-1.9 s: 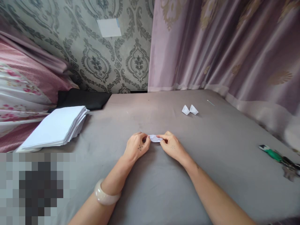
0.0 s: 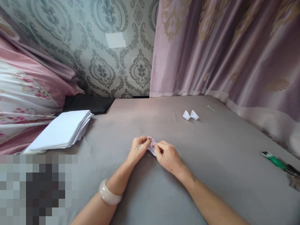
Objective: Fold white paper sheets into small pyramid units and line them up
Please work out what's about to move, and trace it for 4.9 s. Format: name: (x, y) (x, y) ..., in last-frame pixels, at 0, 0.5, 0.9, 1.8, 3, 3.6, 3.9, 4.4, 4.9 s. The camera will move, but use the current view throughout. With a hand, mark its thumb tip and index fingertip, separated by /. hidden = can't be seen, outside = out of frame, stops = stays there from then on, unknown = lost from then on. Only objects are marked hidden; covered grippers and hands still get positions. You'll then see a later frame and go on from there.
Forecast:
small white folded paper unit: (152, 146) (156, 148) (156, 148) (156, 141) (150, 140) (158, 133) (178, 120) (178, 116) (178, 115)
left hand: (153, 139)/(155, 140) (156, 144)/(158, 137) (154, 143)/(157, 137) (156, 139)/(156, 141) (151, 136)/(150, 134) (148, 133)/(147, 134) (147, 133)/(147, 134) stops
right hand: (157, 147)/(153, 148) (158, 143)/(154, 143) (157, 143)/(155, 145) (158, 142)/(156, 143) (154, 148)/(150, 151) (162, 140)/(159, 140) (182, 124)/(178, 123) (182, 120)/(178, 118) (173, 132)/(171, 128)

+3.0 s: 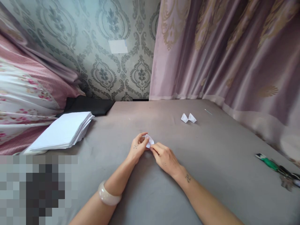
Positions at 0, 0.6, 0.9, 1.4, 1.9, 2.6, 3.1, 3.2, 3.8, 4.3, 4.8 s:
small white folded paper unit: (150, 141) (157, 134) (177, 122) (177, 118) stops
left hand: (151, 137)/(149, 135) (148, 134)/(147, 135) (147, 135)/(146, 136) (146, 135)/(146, 136) (146, 136)/(146, 136) (128, 141)/(131, 140) (59, 135)/(63, 130) (58, 136)/(58, 130) (63, 144)/(64, 131) (62, 143)/(63, 131) (60, 140)/(63, 133)
right hand: (153, 149)/(149, 152) (161, 141)/(158, 142) (180, 127)/(176, 125) (180, 122)/(177, 121) (172, 134)/(170, 130) (163, 140)/(160, 139) stops

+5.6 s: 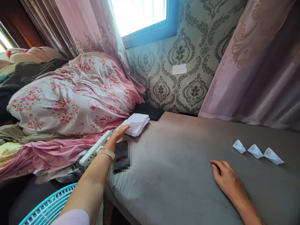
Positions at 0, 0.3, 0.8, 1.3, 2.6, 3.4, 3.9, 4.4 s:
white paper sheet: hidden hidden (144, 110) (198, 144) (196, 154) (190, 163) (190, 165) (194, 163)
left hand: (131, 126)/(133, 126) (132, 127)/(134, 129) (141, 114)/(142, 115) (187, 147)/(186, 141) (186, 162)/(181, 167) (179, 151)/(180, 150) (181, 146)/(181, 146) (181, 145)/(182, 146)
right hand: (214, 165)/(210, 163) (214, 165)/(211, 163) (214, 165)/(210, 163) (213, 158)/(202, 159) (210, 172)/(210, 176) (203, 181)/(205, 184) (199, 188)/(196, 189) (211, 167)/(218, 179)

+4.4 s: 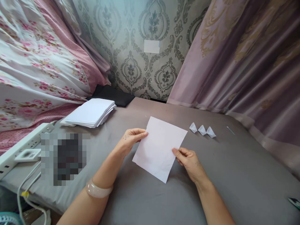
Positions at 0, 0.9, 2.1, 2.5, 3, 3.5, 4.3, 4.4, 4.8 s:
white paper sheet: (159, 149) (163, 148) (163, 140) (164, 138) (169, 146) (164, 139) (169, 150) (171, 149) (169, 143)
left hand: (148, 134)/(149, 134) (148, 140)/(154, 142) (156, 145)/(160, 140) (162, 146)/(165, 146) (160, 140)/(161, 141) (159, 139)/(157, 139) (161, 145)/(160, 145) (160, 144)/(158, 145) (160, 144)/(158, 143)
right hand: (173, 150)/(177, 159) (179, 151)/(173, 148) (175, 148)/(177, 153) (181, 142)/(181, 146) (178, 148)/(172, 145) (180, 143)/(172, 148) (187, 146)/(185, 147) (187, 146)/(183, 147) (180, 148)/(180, 153)

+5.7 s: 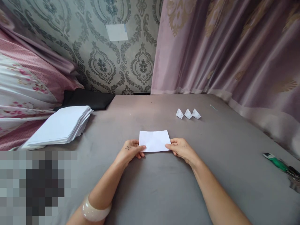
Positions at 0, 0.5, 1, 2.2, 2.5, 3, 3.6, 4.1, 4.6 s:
left hand: (148, 146)/(145, 146) (141, 138)/(140, 133) (152, 150)/(155, 145) (148, 145)/(148, 145) (148, 142)/(147, 145) (148, 140)/(146, 144) (147, 142)/(153, 140) (148, 142)/(149, 135) (147, 144)/(147, 139)
right hand: (165, 146)/(167, 146) (166, 142)/(167, 133) (160, 147)/(160, 146) (167, 147)/(165, 146) (166, 141)/(169, 147) (165, 140)/(169, 145) (168, 141)/(167, 140) (167, 150)/(157, 147) (174, 149)/(166, 149)

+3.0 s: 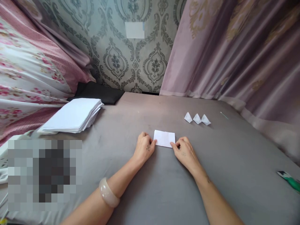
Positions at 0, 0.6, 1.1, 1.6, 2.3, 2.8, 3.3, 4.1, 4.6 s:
white paper sheet: (165, 139) (165, 139) (164, 140) (164, 140) (167, 139) (167, 139) (157, 135) (153, 135) (153, 135)
left hand: (155, 140)/(152, 144) (154, 143)/(160, 141) (155, 142)/(156, 136) (154, 144)/(154, 139) (156, 147)/(156, 148) (158, 146)/(156, 143) (154, 146)/(156, 148) (151, 146)/(151, 148) (149, 144)/(150, 146)
right hand: (172, 143)/(176, 148) (175, 144)/(174, 143) (174, 153)/(163, 149) (181, 152)/(173, 152) (177, 149)/(179, 143) (176, 148)/(178, 142) (173, 149)/(168, 139) (168, 150)/(164, 142) (165, 138)/(166, 142)

